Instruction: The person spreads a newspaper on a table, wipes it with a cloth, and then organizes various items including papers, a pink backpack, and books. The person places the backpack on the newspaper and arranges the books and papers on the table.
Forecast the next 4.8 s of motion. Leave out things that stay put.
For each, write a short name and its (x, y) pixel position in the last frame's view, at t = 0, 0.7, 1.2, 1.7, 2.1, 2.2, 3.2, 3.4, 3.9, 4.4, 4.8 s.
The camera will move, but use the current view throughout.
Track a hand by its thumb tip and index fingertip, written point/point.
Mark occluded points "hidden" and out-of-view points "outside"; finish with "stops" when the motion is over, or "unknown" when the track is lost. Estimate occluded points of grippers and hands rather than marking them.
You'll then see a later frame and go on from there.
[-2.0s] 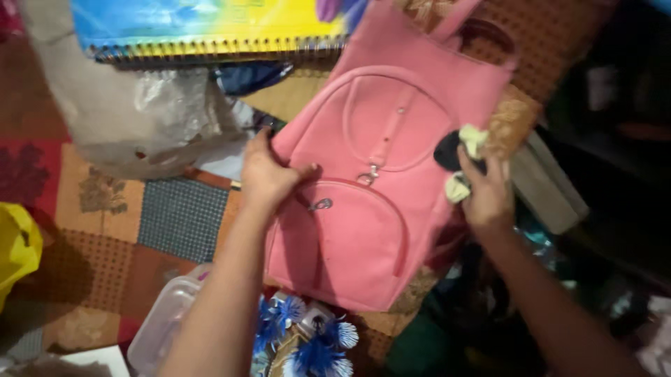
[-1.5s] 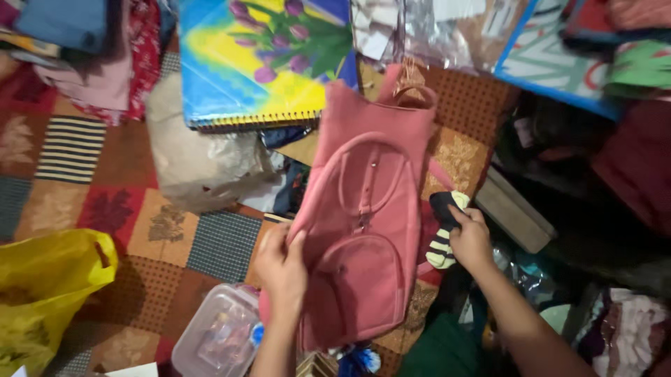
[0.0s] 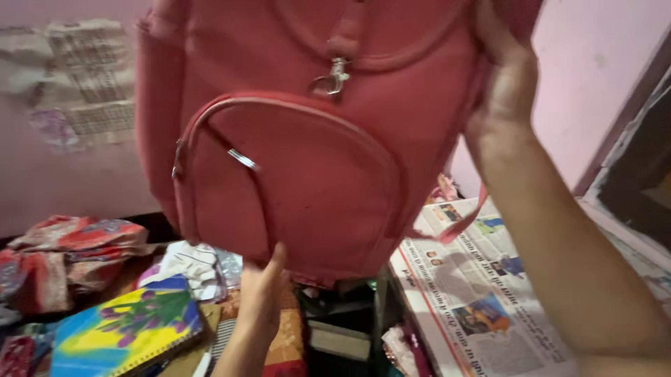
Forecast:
pink backpack: (325, 105) (491, 238) (486, 240) (500, 237) (480, 226) (482, 227) (499, 238) (502, 230) (489, 194) (482, 237) (481, 240)
left hand: (277, 264)/(265, 255) (413, 233)/(388, 227) (410, 248)/(372, 221) (404, 254)/(383, 212) (415, 251)/(404, 211) (416, 252)/(408, 214) (418, 269)/(413, 234) (417, 268)/(412, 233) (414, 270)/(407, 235) (413, 266)/(407, 233) (426, 261)/(419, 227)
right hand: (491, 13)/outside (585, 224)/(581, 222) (567, 215)/(621, 192) (508, 337)/(464, 261) (463, 307)/(441, 269) (457, 308)/(438, 269) (603, 214)/(623, 208) (612, 196)/(622, 186) (573, 114)/(567, 92) (621, 214)/(631, 208) (609, 260)/(637, 246)

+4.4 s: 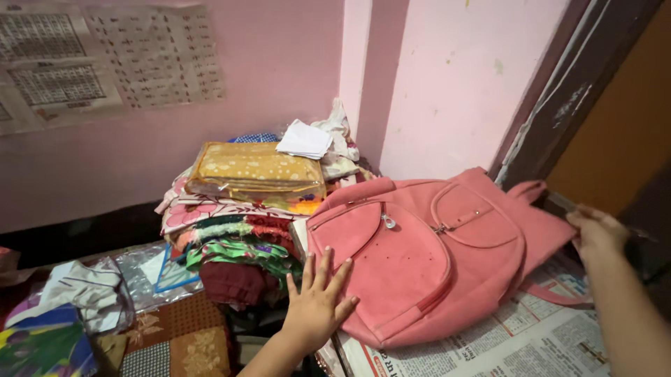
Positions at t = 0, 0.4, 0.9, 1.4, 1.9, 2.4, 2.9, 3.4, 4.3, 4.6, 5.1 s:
pink backpack: (432, 249) (431, 253) (433, 241) (428, 219) (432, 212) (427, 220) (428, 215) (422, 241) (438, 248) (436, 250) (428, 253)
left hand: (356, 301)/(348, 260) (369, 299)/(360, 256) (428, 322)/(430, 278) (414, 271)/(412, 246) (386, 246)/(395, 219) (404, 259)/(403, 232) (396, 238)/(401, 218) (394, 321)/(409, 278) (365, 298)/(340, 247) (355, 290)/(334, 250) (345, 315)/(341, 270)
right hand: (567, 209)/(576, 202) (556, 257)/(581, 239) (557, 299)/(554, 286) (550, 292)/(547, 284) (534, 285)/(527, 259) (415, 272)/(414, 257) (417, 271)/(406, 256) (436, 362)/(424, 317) (493, 238)/(506, 212) (455, 236)/(467, 199) (440, 247)/(441, 223)

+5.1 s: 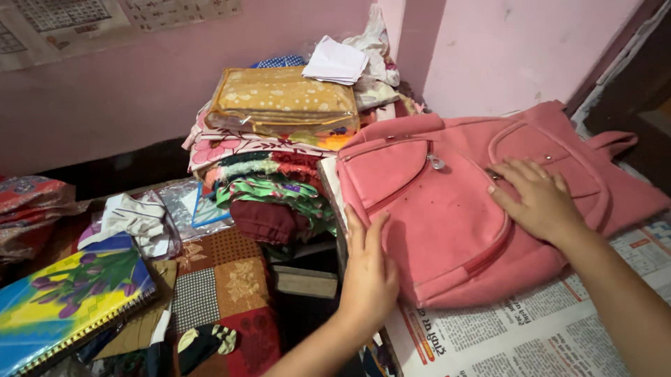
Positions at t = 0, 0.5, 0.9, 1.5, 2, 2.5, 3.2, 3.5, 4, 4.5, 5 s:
pink backpack: (484, 199) (487, 202) (488, 224) hidden hidden hidden hidden hidden hidden hidden hidden
left hand: (388, 261)/(385, 215) (386, 261)/(378, 223) (197, 290)/(167, 261) outside outside outside outside outside outside outside unknown
right hand: (494, 192)/(497, 166) (495, 195)/(500, 170) (452, 181)/(452, 130) (145, 347)/(82, 340) (175, 359)/(150, 352) outside outside outside outside outside outside

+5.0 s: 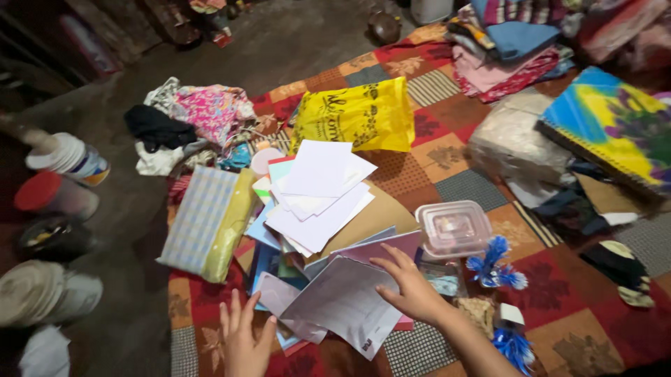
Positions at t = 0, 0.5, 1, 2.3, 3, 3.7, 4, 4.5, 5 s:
white printed booklet: (341, 304) (341, 304) (341, 304) (354, 299) (351, 275) (536, 257) (488, 223) (472, 228) (480, 232)
pink and brown folder with red spine: (383, 249) (383, 249) (383, 249) (383, 249) (383, 249) (383, 249) (383, 249) (393, 268) (395, 280)
left hand: (277, 319)/(261, 291) (264, 328)/(248, 299) (231, 305)/(223, 273) (321, 290)/(318, 284) (284, 259)/(294, 251) (330, 254)/(327, 235) (352, 248)/(347, 232) (368, 268)/(366, 252) (351, 279)/(362, 271)
right hand: (380, 289)/(375, 257) (379, 290)/(375, 260) (340, 329)/(343, 300) (412, 301)/(413, 275) (422, 296)/(426, 274) (538, 301)/(559, 293) (494, 255)/(513, 250) (486, 277)/(491, 273) (470, 280)/(473, 276)

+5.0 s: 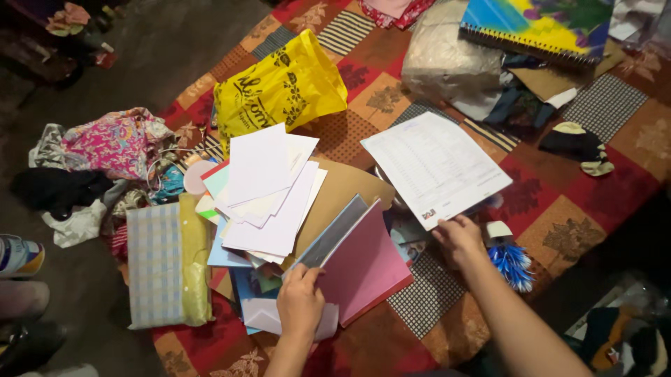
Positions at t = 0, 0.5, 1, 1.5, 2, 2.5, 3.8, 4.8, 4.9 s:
white printed booklet: (435, 168) (384, 131) stops
pink and brown folder with red spine: (362, 262) (362, 314) (281, 336) (267, 330) (380, 246) (547, 60) (445, 184) (439, 195) (439, 195)
light blue folder with red spine: (330, 235) (330, 235) (330, 235) (330, 235) (330, 235) (330, 235) (356, 263) (302, 249) (296, 252)
left hand: (314, 285)/(322, 272) (318, 348)/(328, 339) (204, 324)/(183, 299) (278, 299)/(290, 282) (324, 269)/(332, 242) (329, 249)/(311, 225) (314, 269)/(307, 255) (216, 283)/(219, 259) (207, 274)/(206, 250)
right hand: (441, 220)/(444, 214) (412, 278)/(424, 243) (364, 298)/(364, 287) (320, 357)/(308, 345) (477, 257)/(455, 242) (527, 127)/(528, 94) (502, 222)/(493, 208) (375, 250)/(381, 228) (371, 264)/(377, 236)

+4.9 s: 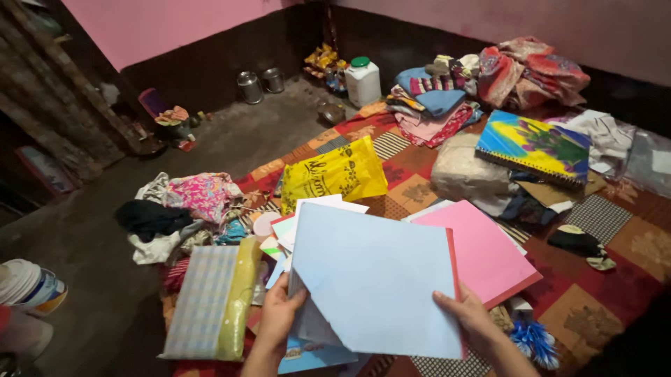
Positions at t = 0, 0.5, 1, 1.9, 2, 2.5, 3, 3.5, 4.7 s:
light blue folder with red spine: (375, 281) (401, 253) (427, 233) (540, 220) (525, 204) (488, 227) stops
left hand: (307, 290)/(306, 272) (320, 267)/(306, 263) (319, 257)/(315, 263) (315, 316)/(298, 307) (313, 325)/(294, 317) (319, 369)/(301, 362) (327, 351)/(311, 344) outside/(276, 372) outside
right hand: (436, 294)/(435, 278) (462, 276)/(467, 253) (494, 266)/(500, 248) (563, 251)/(583, 237) (549, 234)/(566, 224) (521, 274)/(531, 273) (528, 280)/(551, 269) (497, 306)/(503, 286) outside

